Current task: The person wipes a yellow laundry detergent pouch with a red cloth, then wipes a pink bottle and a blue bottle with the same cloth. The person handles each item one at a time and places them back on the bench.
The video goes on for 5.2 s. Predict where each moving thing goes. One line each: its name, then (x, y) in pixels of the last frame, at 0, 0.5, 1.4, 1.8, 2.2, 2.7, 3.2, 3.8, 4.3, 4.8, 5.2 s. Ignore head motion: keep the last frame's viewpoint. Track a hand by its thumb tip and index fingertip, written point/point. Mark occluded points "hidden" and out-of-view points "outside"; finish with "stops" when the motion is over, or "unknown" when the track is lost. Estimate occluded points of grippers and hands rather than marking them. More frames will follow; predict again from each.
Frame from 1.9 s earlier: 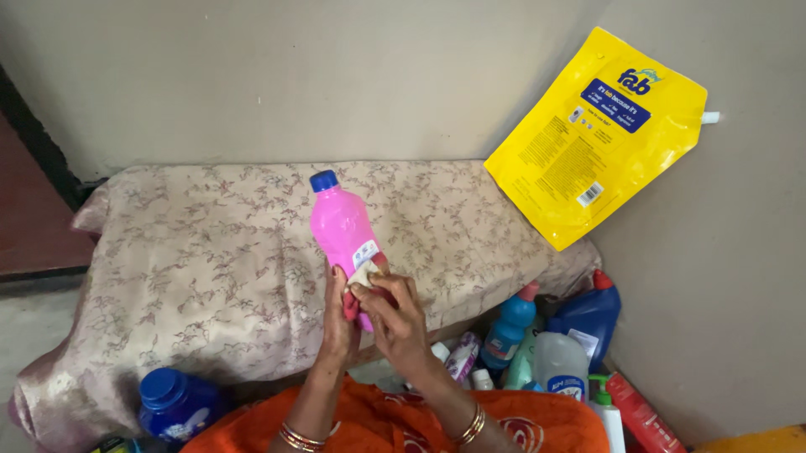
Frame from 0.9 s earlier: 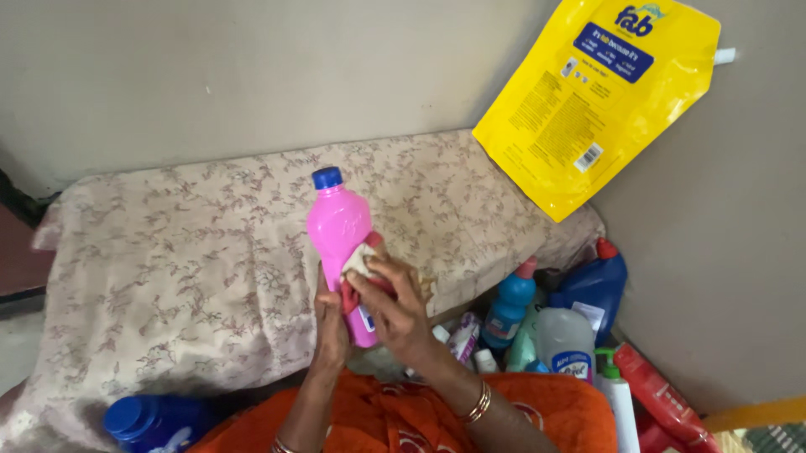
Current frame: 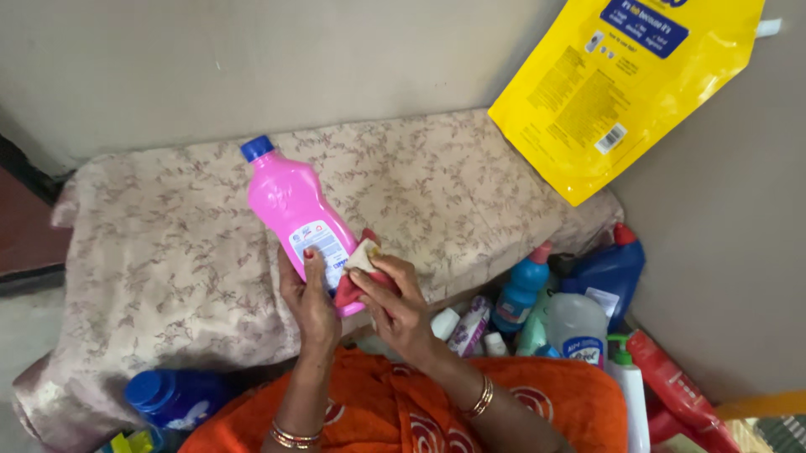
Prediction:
pink bottle with blue cap: (304, 224) (308, 227) (342, 236) (377, 246) (369, 244) (379, 245) (359, 219) (354, 230) (352, 223) (363, 238) (366, 238)
red and cream cloth: (360, 271) (376, 295) (377, 262) (397, 250) (398, 251) (396, 252) (392, 264) (381, 232) (366, 290) (373, 239) (380, 265)
left hand: (313, 255)/(306, 234) (310, 255)/(314, 236) (332, 257)/(338, 237) (366, 266)/(362, 236) (354, 265)/(346, 233) (383, 292)/(377, 239) (346, 248)/(364, 221) (336, 257)/(358, 237) (332, 264)/(358, 240) (350, 280)/(361, 249) (362, 305)/(348, 241)
right hand: (362, 294)/(358, 271) (381, 290)/(377, 259) (383, 283)/(382, 250) (398, 274)/(396, 243) (401, 272)/(399, 237) (398, 282)/(398, 247) (397, 293)/(394, 257) (385, 265)/(382, 225) (368, 327)/(358, 297) (374, 275)/(370, 235) (381, 301)/(372, 275)

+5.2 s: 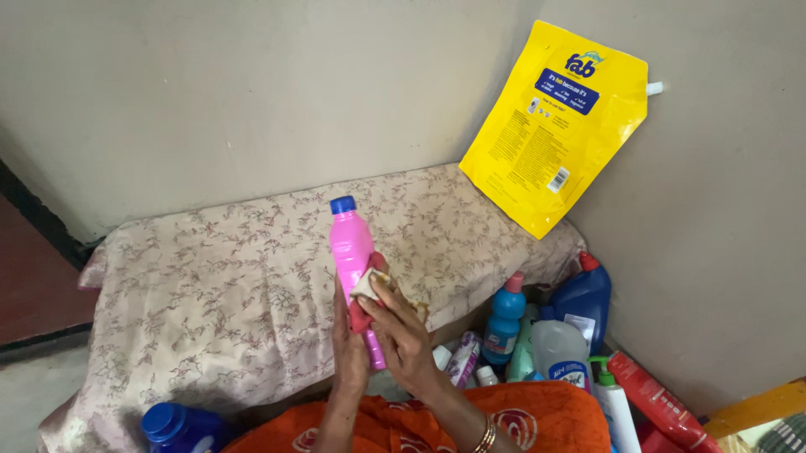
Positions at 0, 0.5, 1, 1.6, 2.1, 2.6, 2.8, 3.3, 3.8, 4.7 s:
pink bottle with blue cap: (355, 268) (378, 306) (377, 287) (371, 294) (388, 302) (386, 321) (383, 313) (367, 291) (374, 311) (384, 318)
red and cream cloth: (368, 289) (375, 265) (395, 256) (405, 284) (416, 276) (417, 281) (404, 256) (369, 290) (386, 258) (389, 259)
left hand: (353, 323)/(341, 273) (392, 333)/(373, 295) (401, 330)/(362, 294) (395, 332)/(366, 302) (401, 345)/(372, 303) (369, 337)/(378, 311) (375, 333)/(369, 303) (362, 328)/(370, 308) (358, 325)/(366, 301) (356, 322)/(360, 302)
right hand: (370, 321)/(361, 298) (375, 298)/(366, 272) (404, 267)/(390, 248) (404, 267)/(401, 250) (420, 260)/(403, 251) (415, 251)/(400, 254) (409, 257)/(396, 242) (372, 315)/(368, 284) (388, 279)/(389, 245) (387, 262)/(392, 228)

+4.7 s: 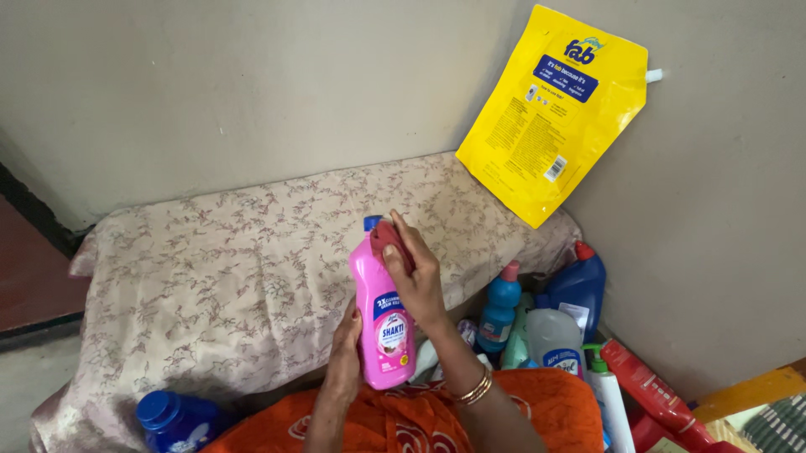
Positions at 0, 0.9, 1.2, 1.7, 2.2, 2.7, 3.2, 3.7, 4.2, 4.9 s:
pink bottle with blue cap: (383, 305) (349, 291) (368, 317) (351, 297) (370, 318) (341, 288) (358, 309) (358, 309) (343, 297) (326, 290)
red and cream cloth: (389, 244) (363, 265) (375, 254) (368, 280) (387, 268) (366, 304) (388, 282) (386, 288) (380, 311) (375, 322)
left hand: (356, 308)/(359, 288) (340, 298)/(342, 282) (345, 304)/(349, 293) (334, 302)/(342, 287) (336, 301)/(349, 286) (322, 297)/(330, 283) (324, 297)/(334, 281) (321, 295)/(336, 278) (314, 288)/(325, 279) (292, 286)/(308, 275)
right hand: (387, 247)/(393, 213) (370, 279)/(376, 246) (381, 257)/(366, 271) (370, 304)/(378, 264) (391, 263)/(369, 245) (366, 328)/(379, 284) (392, 294)/(381, 282) (392, 295)/(372, 299) (385, 336)/(390, 296) (378, 345)/(382, 306)

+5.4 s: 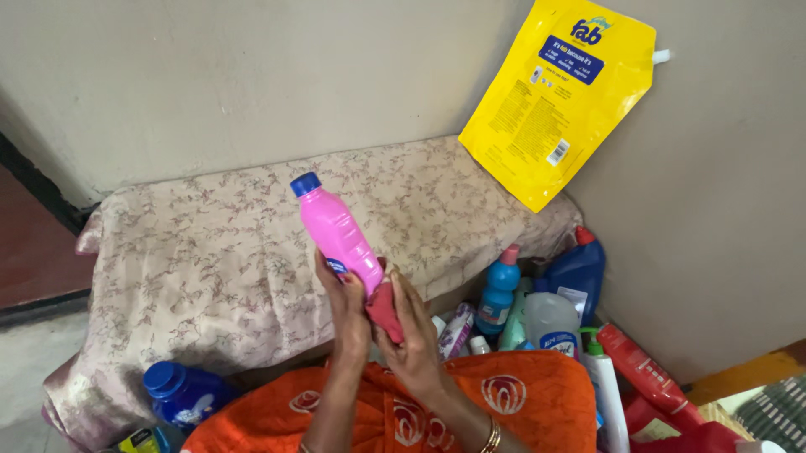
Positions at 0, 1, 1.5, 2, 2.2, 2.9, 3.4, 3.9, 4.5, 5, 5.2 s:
pink bottle with blue cap: (344, 248) (371, 289) (336, 257) (318, 253) (320, 261) (332, 265) (328, 262) (322, 262) stops
red and cream cloth: (384, 306) (378, 232) (383, 286) (406, 300) (408, 309) (400, 335) (397, 304) (388, 294) (377, 298) (374, 300) (369, 300)
left hand: (350, 276)/(317, 246) (355, 303)/(365, 277) (310, 280)/(320, 253) (328, 289)/(283, 266) (357, 292)/(291, 271) (381, 301)/(318, 255) (355, 291)/(317, 261) (331, 296)/(329, 263) (307, 297)/(331, 264) (314, 299)/(342, 273) (307, 298)/(341, 271)
right hand: (370, 324)/(394, 274) (373, 253)/(377, 209) (381, 303)/(383, 262) (389, 321)/(381, 337) (396, 316)/(385, 318) (402, 300)/(393, 299) (402, 291)/(390, 270) (389, 300)/(385, 274) (374, 318)/(375, 299) (364, 321)/(364, 307) (363, 324)/(363, 305)

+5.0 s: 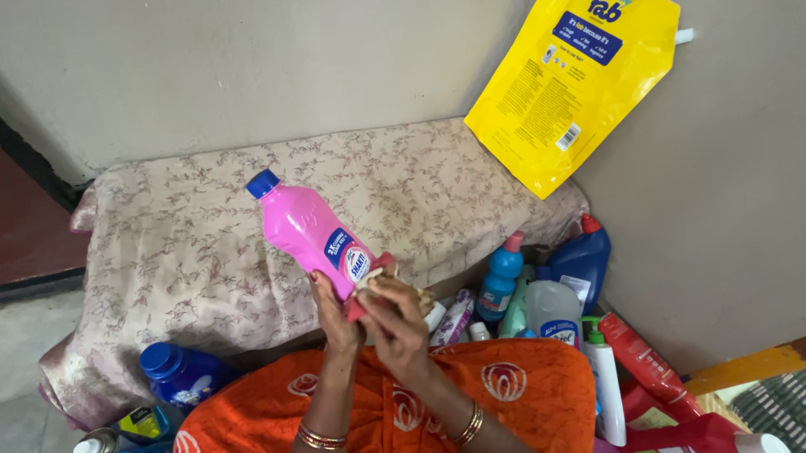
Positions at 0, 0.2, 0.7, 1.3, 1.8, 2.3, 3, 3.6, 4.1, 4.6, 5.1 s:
pink bottle with blue cap: (317, 242) (319, 242) (330, 249) (351, 236) (355, 213) (363, 236) (363, 243) (367, 242) (381, 281) (398, 311) (411, 303)
red and cream cloth: (373, 284) (368, 285) (375, 275) (378, 236) (381, 248) (382, 215) (374, 213) (383, 232) (384, 237) (424, 249) (432, 249)
left hand: (311, 283)/(340, 256) (305, 282)/(339, 254) (315, 280)/(347, 258) (335, 261)/(357, 240) (342, 245)/(369, 224) (347, 257)/(358, 230) (354, 267)/(357, 231) (361, 268)/(357, 232) (373, 301)/(365, 261) (379, 320)/(376, 285) (417, 326)/(397, 281)
right hand: (362, 306)/(362, 292) (361, 309)/(361, 290) (369, 293)/(368, 270) (383, 253)/(381, 225) (378, 271)/(377, 246) (385, 229)/(382, 204) (368, 234)/(367, 204) (385, 253)/(384, 222) (386, 248)/(383, 231) (421, 253)/(413, 249) (427, 252)/(428, 239)

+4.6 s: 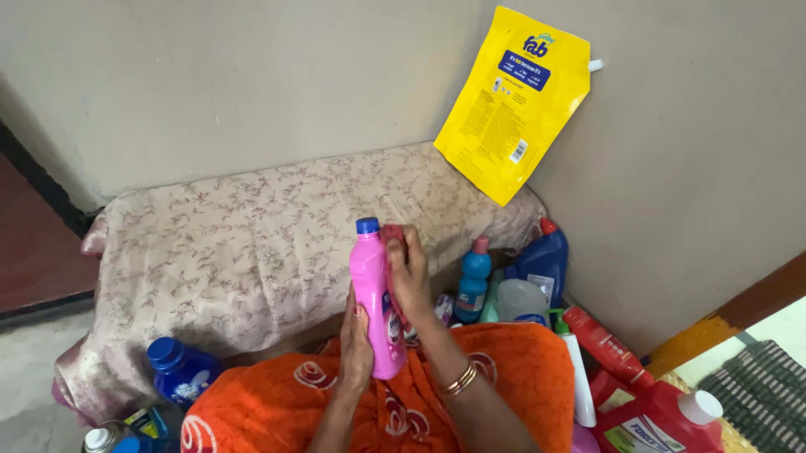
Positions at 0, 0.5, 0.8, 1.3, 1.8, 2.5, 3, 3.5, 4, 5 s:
pink bottle with blue cap: (377, 299) (389, 289) (387, 231) (329, 157) (320, 137) (438, 135) (436, 114) (441, 109) (440, 108) (446, 115)
red and cream cloth: (393, 239) (400, 239) (407, 193) (378, 235) (357, 242) stops
left hand: (360, 306)/(356, 281) (394, 311)/(374, 277) (375, 246)/(372, 226) (316, 176)/(308, 163) (304, 163)/(298, 145) (412, 174)/(402, 165) (420, 155)/(412, 142) (425, 152)/(416, 135) (427, 156)/(420, 145) (416, 205)/(417, 195)
right hand: (390, 242)/(384, 241) (396, 241)/(396, 232) (405, 199)/(403, 187) (373, 207)/(373, 206) (354, 208)/(350, 196) (427, 170)/(436, 161) (421, 150)/(435, 146) (424, 143)/(440, 134) (429, 149)/(444, 136) (413, 214)/(409, 191)

